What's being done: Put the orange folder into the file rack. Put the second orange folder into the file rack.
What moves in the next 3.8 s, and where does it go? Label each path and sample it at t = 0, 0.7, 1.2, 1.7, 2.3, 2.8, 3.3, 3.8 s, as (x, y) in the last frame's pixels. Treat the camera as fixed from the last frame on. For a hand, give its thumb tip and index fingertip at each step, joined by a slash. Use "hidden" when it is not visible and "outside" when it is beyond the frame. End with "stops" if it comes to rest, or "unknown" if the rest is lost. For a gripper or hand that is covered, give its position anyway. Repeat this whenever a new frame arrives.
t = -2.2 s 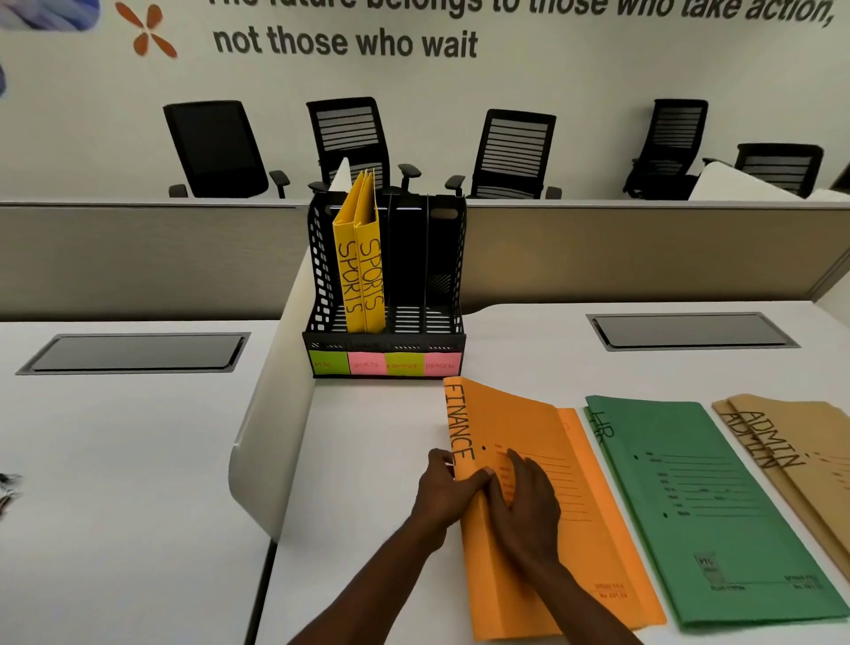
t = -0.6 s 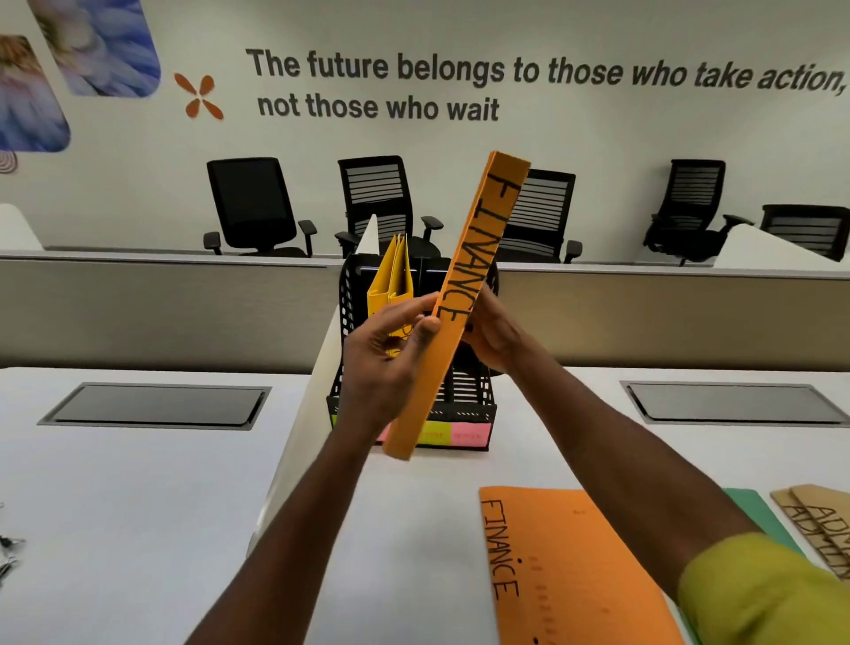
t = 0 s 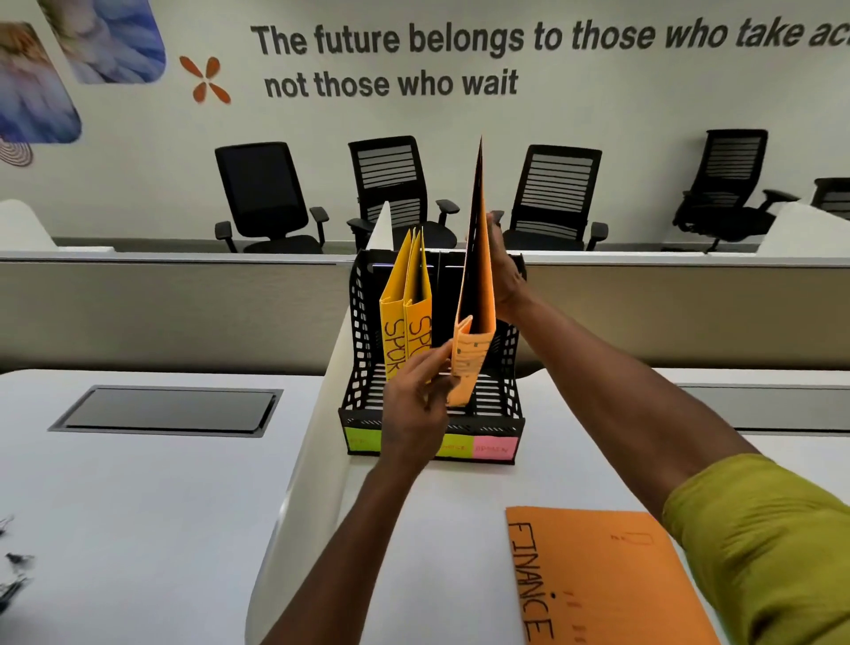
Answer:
orange FINANCE folder: (475, 299) (455, 327) (446, 327) stops
orange FINANCE folder: (604, 585) (604, 585) (604, 585) (604, 585) outside outside (539, 644) (518, 613)
left hand: (448, 383)/(453, 346) (449, 372)/(445, 340) (437, 378)/(434, 374) (481, 495)/(465, 490) (516, 589)/(508, 579) (504, 564)/(503, 549) (474, 506)/(464, 482) (483, 464)/(475, 410)
right hand: (478, 219)/(464, 243) (457, 280)/(432, 312) (466, 348)/(436, 357) (511, 423)/(501, 424) (538, 538)/(539, 521) (571, 505)/(576, 490) (536, 499)/(545, 489) (512, 442)/(493, 439)

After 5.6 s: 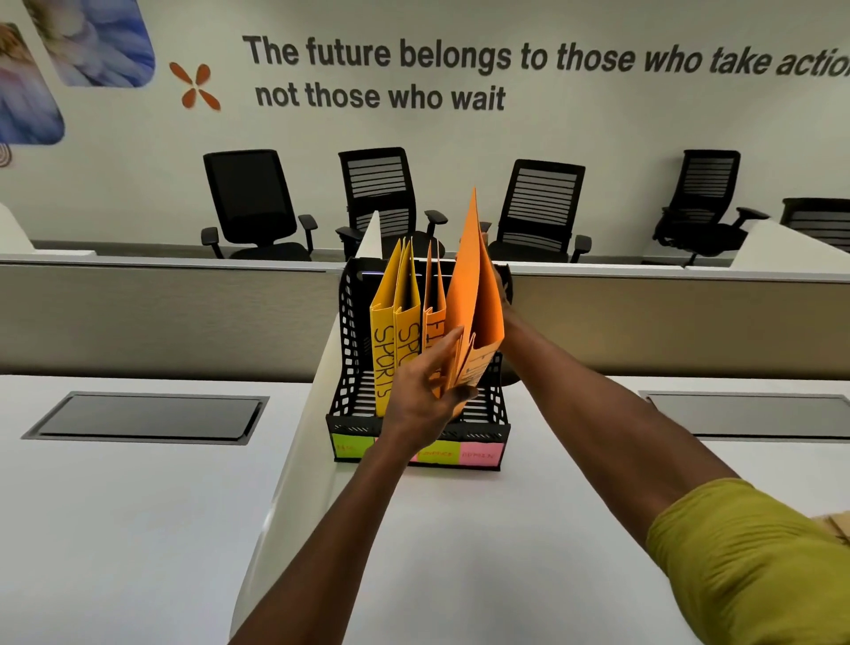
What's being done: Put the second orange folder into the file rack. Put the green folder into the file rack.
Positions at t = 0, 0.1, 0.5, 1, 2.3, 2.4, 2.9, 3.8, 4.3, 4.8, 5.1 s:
orange FINANCE folder: hidden (473, 312) (453, 325) (452, 332) (458, 347) stops

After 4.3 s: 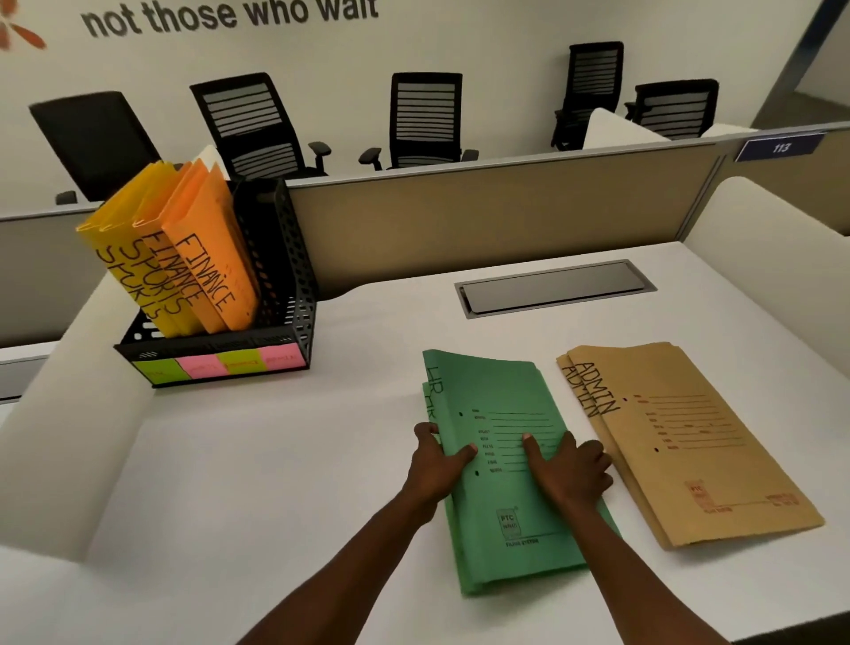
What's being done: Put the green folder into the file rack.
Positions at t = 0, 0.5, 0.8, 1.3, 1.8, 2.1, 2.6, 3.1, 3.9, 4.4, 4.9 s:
dark green HR folder: (505, 465) (481, 425) (405, 418) (252, 393) (115, 342) (48, 287) (20, 217) (83, 225) (114, 224) (112, 258) (100, 264)
left hand: (471, 449)/(445, 433) (455, 409)/(432, 380) (359, 388)/(355, 347) (175, 393)/(167, 342) (15, 431)/(11, 385) outside outside (57, 326)/(55, 302) (66, 293)/(53, 263) (87, 305)/(78, 279) (80, 307)/(62, 283)
right hand: (528, 436)/(563, 443) (515, 390)/(517, 398) (432, 369)/(415, 385) (235, 351)/(223, 367) (79, 318)/(107, 316) outside/(20, 260) outside outside/(69, 166) (22, 101)/(99, 162) (19, 205)/(63, 203) (5, 209)/(37, 199)

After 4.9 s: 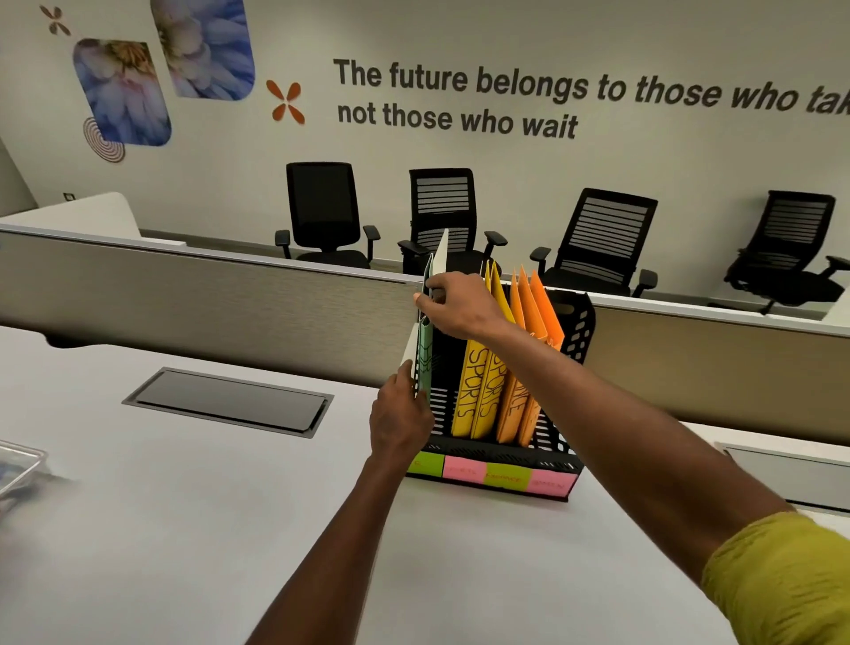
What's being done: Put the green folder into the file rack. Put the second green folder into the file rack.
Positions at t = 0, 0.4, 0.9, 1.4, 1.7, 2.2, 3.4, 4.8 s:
bright green HR folder: outside outside outside outside outside outside outside (483, 325)
left hand: (422, 393)/(408, 363) (438, 414)/(430, 381) (537, 525)/(516, 478) outside/(682, 604) outside outside outside/(703, 573) (451, 430)/(444, 378)
right hand: (420, 296)/(431, 288) (469, 356)/(462, 348) (567, 534)/(567, 516) outside/(744, 644) outside outside (677, 627)/(657, 643) (489, 240)/(473, 264)

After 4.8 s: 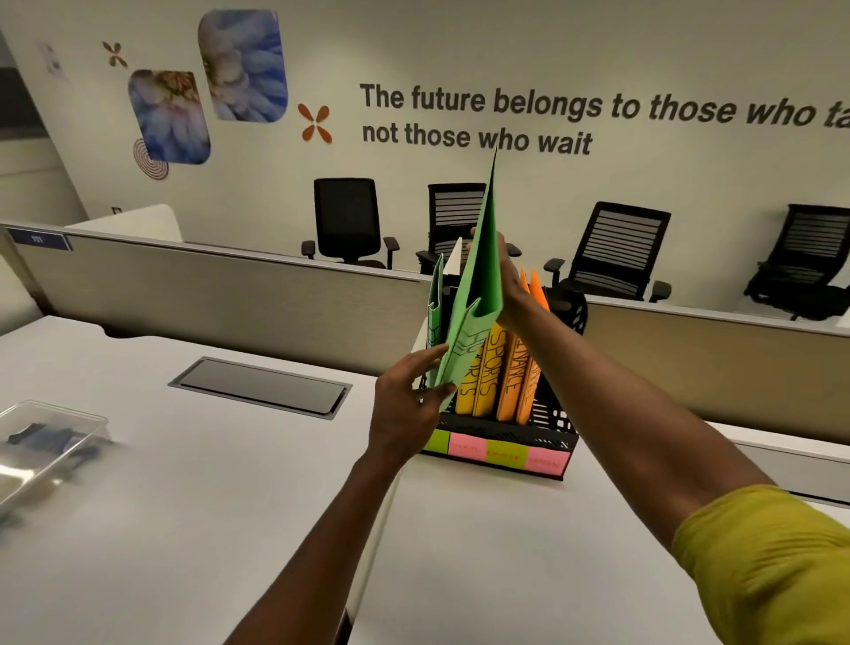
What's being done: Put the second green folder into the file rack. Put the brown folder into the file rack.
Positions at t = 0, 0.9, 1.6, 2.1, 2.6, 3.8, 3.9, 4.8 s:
bright green HR folder: (474, 299) (451, 312) (455, 331) (448, 326) (448, 322) (465, 340) stops
left hand: (449, 387)/(444, 344) (441, 390)/(443, 378) (450, 382)/(450, 368) (448, 375)/(440, 342) (461, 393)/(448, 350) (703, 581)/(666, 510) (761, 615)/(715, 537) outside
right hand: (481, 232)/(469, 252) (450, 226)/(461, 239) (455, 294)/(454, 278) (452, 299)/(441, 290) (491, 319)/(490, 300) (718, 609)/(738, 558) (771, 644)/(796, 592) outside

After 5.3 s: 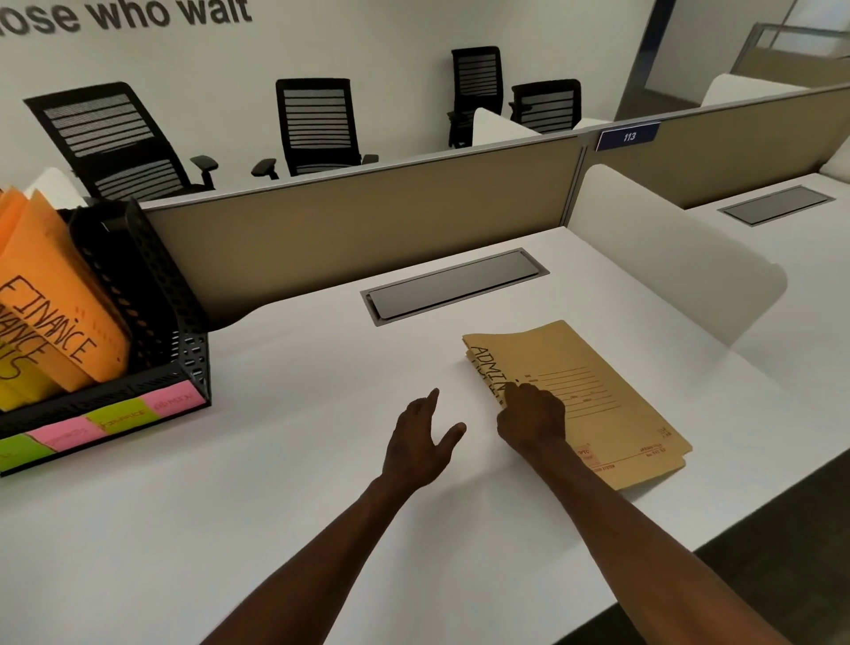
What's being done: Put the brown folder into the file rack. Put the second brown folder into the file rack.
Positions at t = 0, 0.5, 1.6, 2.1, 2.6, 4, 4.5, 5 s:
brown ADMIN folder: (578, 402) (483, 436) (152, 401) outside (48, 235) (82, 288) (93, 290) (93, 290)
left hand: (461, 422)/(434, 389) (417, 417)/(425, 407) (60, 415)/(67, 364) outside (66, 348)/(20, 298) (80, 344)/(93, 339) (152, 370)/(144, 361) (292, 404)/(278, 382)
right hand: (510, 407)/(509, 397) (432, 428)/(452, 398) (141, 330)/(167, 359) unknown

